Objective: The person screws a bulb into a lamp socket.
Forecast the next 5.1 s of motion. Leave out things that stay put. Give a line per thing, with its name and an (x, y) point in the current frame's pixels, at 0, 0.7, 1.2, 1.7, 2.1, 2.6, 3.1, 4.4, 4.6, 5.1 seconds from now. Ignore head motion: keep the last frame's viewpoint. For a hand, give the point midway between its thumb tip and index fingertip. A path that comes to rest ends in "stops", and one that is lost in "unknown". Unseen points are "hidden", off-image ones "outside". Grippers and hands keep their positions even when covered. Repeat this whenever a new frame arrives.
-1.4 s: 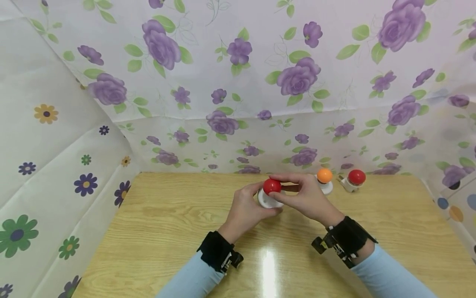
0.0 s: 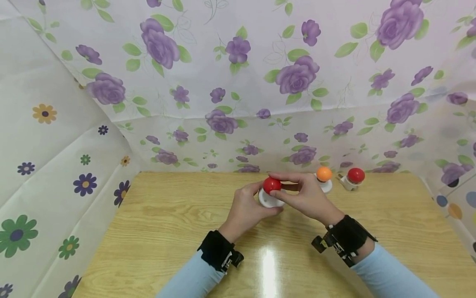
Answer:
red light bulb: (271, 185) (271, 185) (271, 186) (272, 184) (272, 184) (271, 184) (264, 178) (276, 175) (283, 170) (283, 171)
white round lamp socket: (270, 199) (269, 199) (270, 199) (270, 199) (270, 198) (269, 197) (266, 191) (277, 187) (283, 182) (284, 184)
left hand: (273, 194) (273, 195) (273, 195) (274, 194) (273, 193) (272, 193) (268, 188) (262, 187) (256, 187) unknown
right hand: (269, 184) (268, 183) (267, 185) (268, 184) (268, 184) (268, 183) (272, 188) (273, 185) (278, 181) (280, 182)

